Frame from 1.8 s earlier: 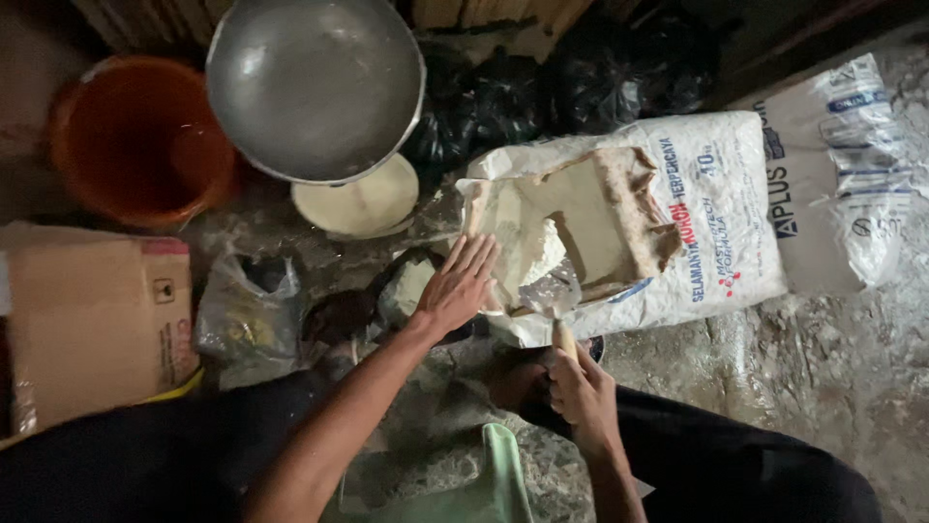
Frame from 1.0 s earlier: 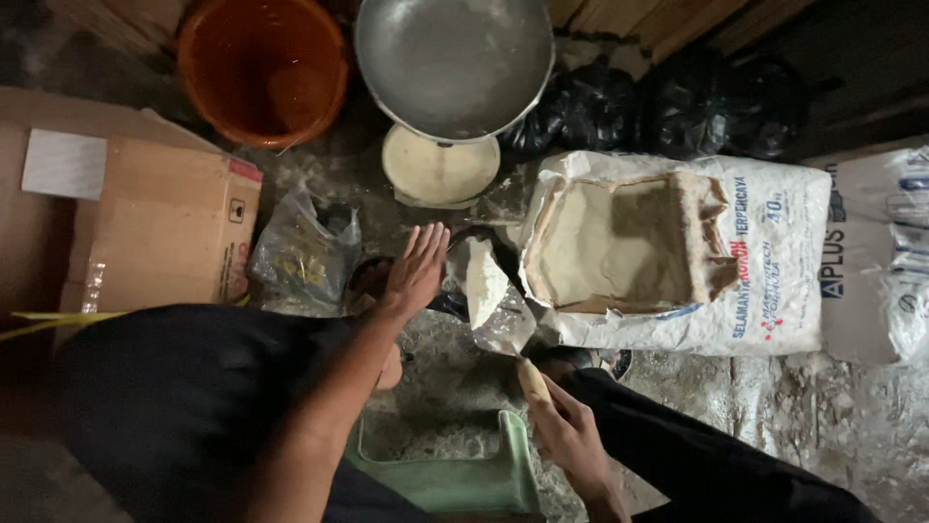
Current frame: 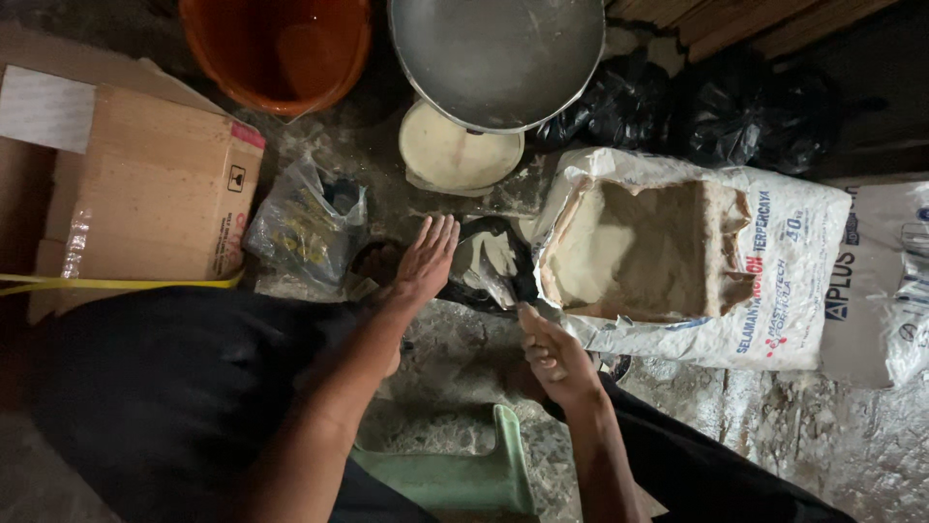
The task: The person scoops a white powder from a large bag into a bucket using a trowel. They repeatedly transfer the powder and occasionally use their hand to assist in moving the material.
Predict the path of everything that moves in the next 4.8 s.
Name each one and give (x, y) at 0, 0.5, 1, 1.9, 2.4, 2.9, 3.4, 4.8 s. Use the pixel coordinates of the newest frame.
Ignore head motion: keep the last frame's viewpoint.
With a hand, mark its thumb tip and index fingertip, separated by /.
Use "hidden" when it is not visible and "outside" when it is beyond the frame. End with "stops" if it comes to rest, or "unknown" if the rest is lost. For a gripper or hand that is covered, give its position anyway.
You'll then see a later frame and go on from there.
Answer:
metal trowel with wooden handle: (502, 293) (511, 288) (506, 307) (506, 277) (520, 286) (635, 329) (643, 235) (655, 286)
left hand: (447, 259)/(456, 226) (446, 259)/(455, 223) (448, 255)/(455, 222) (447, 256)/(454, 222) (449, 252)/(456, 219) (537, 256)/(550, 235) (570, 260)/(587, 225) (579, 266)/(596, 235)
right hand: (543, 318)/(519, 317) (553, 321)/(542, 327) (525, 343)/(528, 341) (520, 348)/(519, 304) (534, 362)/(530, 317) (651, 426)/(634, 416) (628, 288)/(644, 265) (658, 348)/(651, 332)

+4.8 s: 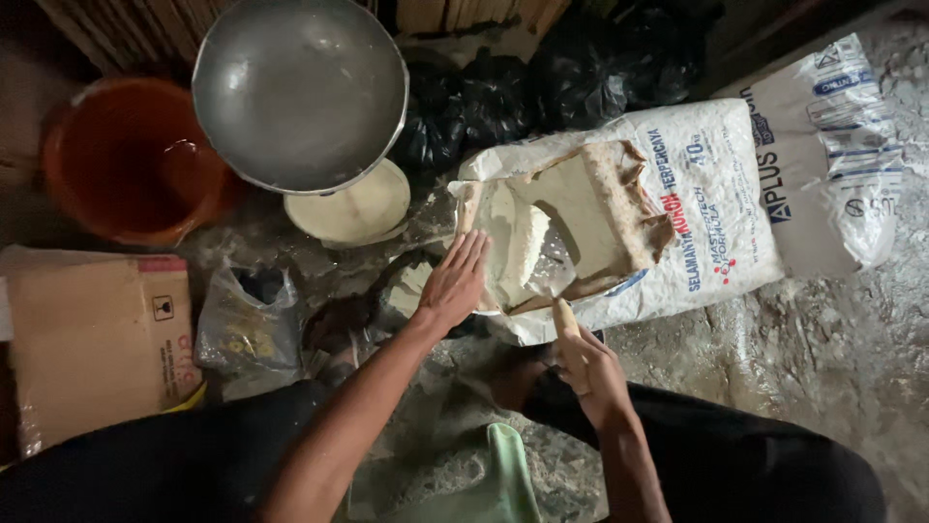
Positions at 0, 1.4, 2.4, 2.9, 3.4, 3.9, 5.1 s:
metal trowel with wooden handle: (549, 273) (421, 323) (421, 312) (426, 337) (506, 344) (563, 240) (506, 266)
left hand: (483, 276)/(487, 242) (374, 281)/(363, 269) (389, 338)/(387, 333) (386, 336)/(387, 337) (407, 270)/(406, 240) (473, 271)/(472, 237) (471, 269)/(468, 236)
right hand: (567, 333)/(565, 317) (455, 367)/(458, 352) (454, 386)/(439, 342) (442, 391)/(443, 350) (559, 432)/(543, 404) (558, 292)/(569, 269) (509, 299)/(509, 290)

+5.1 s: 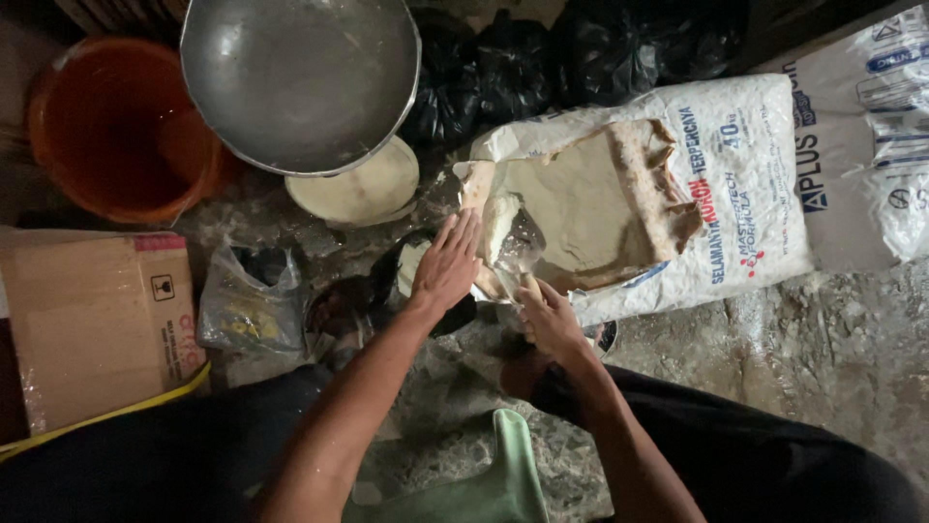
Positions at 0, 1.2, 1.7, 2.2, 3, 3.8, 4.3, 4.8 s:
metal trowel with wooden handle: (518, 253) (551, 269) (530, 334) (433, 339) (438, 308) (449, 303) (417, 325) (437, 310)
left hand: (481, 256)/(480, 221) (440, 271)/(440, 234) (403, 316)/(404, 290) (384, 314)/(373, 280) (388, 323)/(364, 282) (390, 328)/(383, 299) (388, 320)/(385, 299) (405, 330)/(391, 287)
right hand: (521, 288)/(521, 278) (561, 317)/(557, 304) (557, 399)/(544, 377) (464, 382)/(460, 380) (451, 375)/(462, 335) (458, 347)/(468, 330) (440, 383)/(430, 345) (451, 379)/(455, 336)

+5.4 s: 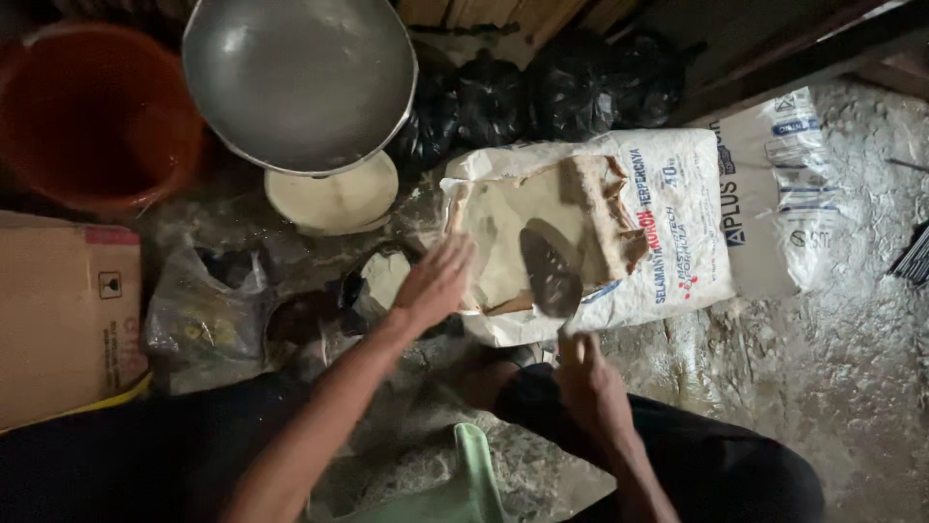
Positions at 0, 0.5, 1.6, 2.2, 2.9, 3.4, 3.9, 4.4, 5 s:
metal trowel with wooden handle: (556, 291) (545, 245) (511, 273) (520, 270) (493, 262) (519, 286) (465, 341) (409, 334) (420, 314)
left hand: (461, 272)/(475, 244) (471, 281)/(465, 243) (468, 285)/(462, 245) (470, 300)/(464, 261) (463, 297)/(457, 259) (464, 309)/(461, 272) (392, 323)/(382, 288) (369, 321)/(352, 287) (362, 315)/(355, 279)
right hand: (562, 371)/(562, 333) (539, 310)/(549, 268) (502, 324)/(515, 299) (511, 324)/(528, 300) (493, 300)/(502, 292) (527, 354)/(532, 317) (490, 422)/(486, 368) (433, 394)/(429, 363) (434, 380)/(435, 340)

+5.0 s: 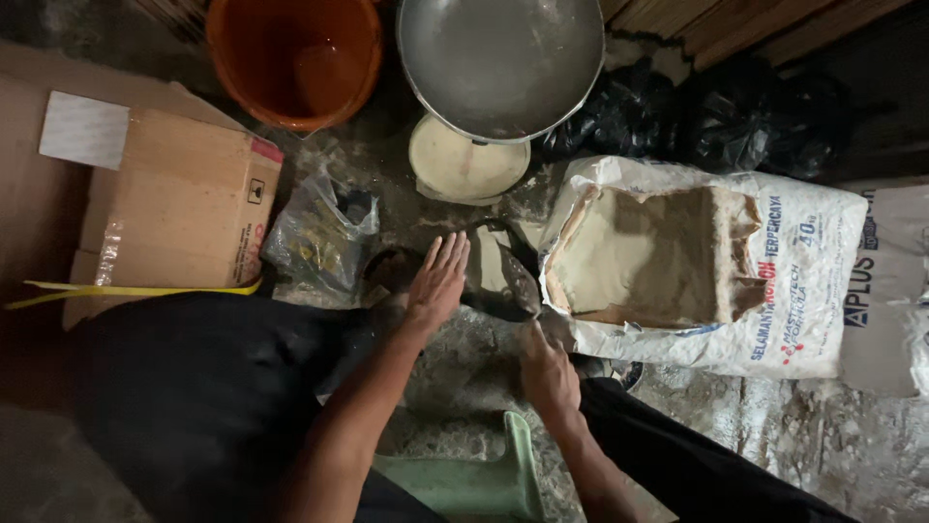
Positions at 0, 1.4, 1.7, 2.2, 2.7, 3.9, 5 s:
metal trowel with wooden handle: (524, 292) (525, 296) (528, 302) (552, 305) (537, 326) (561, 345) (668, 308)
small open black plastic bag: (492, 269) (496, 268) (499, 279) (517, 284) (504, 279) (501, 271) (501, 271)
left hand: (465, 277)/(469, 242) (458, 254)/(453, 251) (470, 272)/(464, 267) (485, 279)/(479, 282) (494, 312)/(501, 300) (491, 323)/(487, 309) (577, 308)/(566, 314)
right hand: (522, 358)/(531, 321) (506, 358)/(525, 311) (514, 380)/(530, 327) (537, 382)/(555, 334) (531, 409)/(543, 356) (553, 434)/(568, 382) (688, 326)/(720, 342)

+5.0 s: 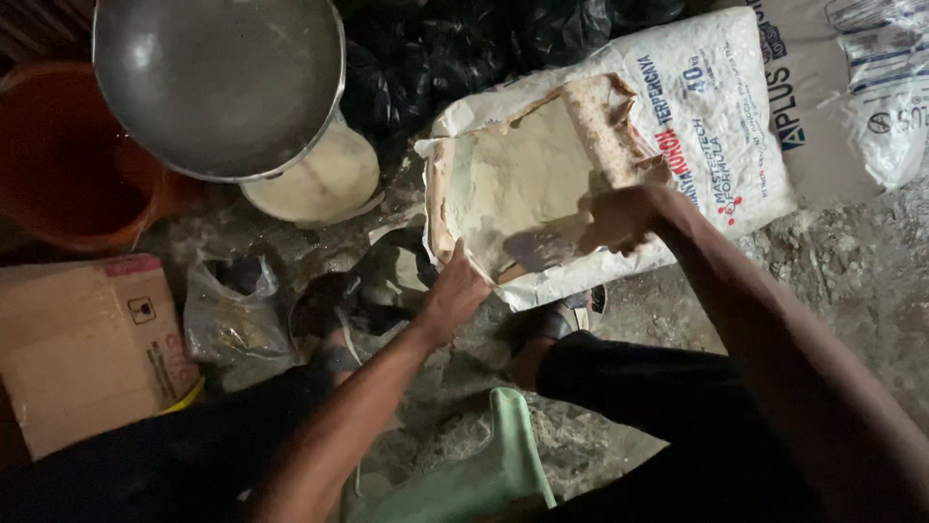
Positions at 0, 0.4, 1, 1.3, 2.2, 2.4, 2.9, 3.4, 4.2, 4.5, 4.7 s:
metal trowel with wooden handle: (552, 248) (531, 266) (542, 280) (540, 275) (509, 269) (506, 264) (513, 270) (489, 249) (480, 234) (495, 219) (495, 201)
left hand: (475, 285)/(468, 296) (469, 287)/(465, 295) (483, 286)/(480, 281) (477, 270)/(482, 252) (467, 273)/(459, 257) stops
right hand: (576, 259)/(617, 260) (550, 242)/(567, 227) (595, 279)/(588, 280) (591, 267)/(581, 270) (545, 279)/(546, 277) (561, 283)/(559, 269) (542, 274)/(548, 292) (514, 263)/(515, 270) (503, 247)/(503, 259) (521, 231)/(525, 248) (517, 234)/(516, 248)

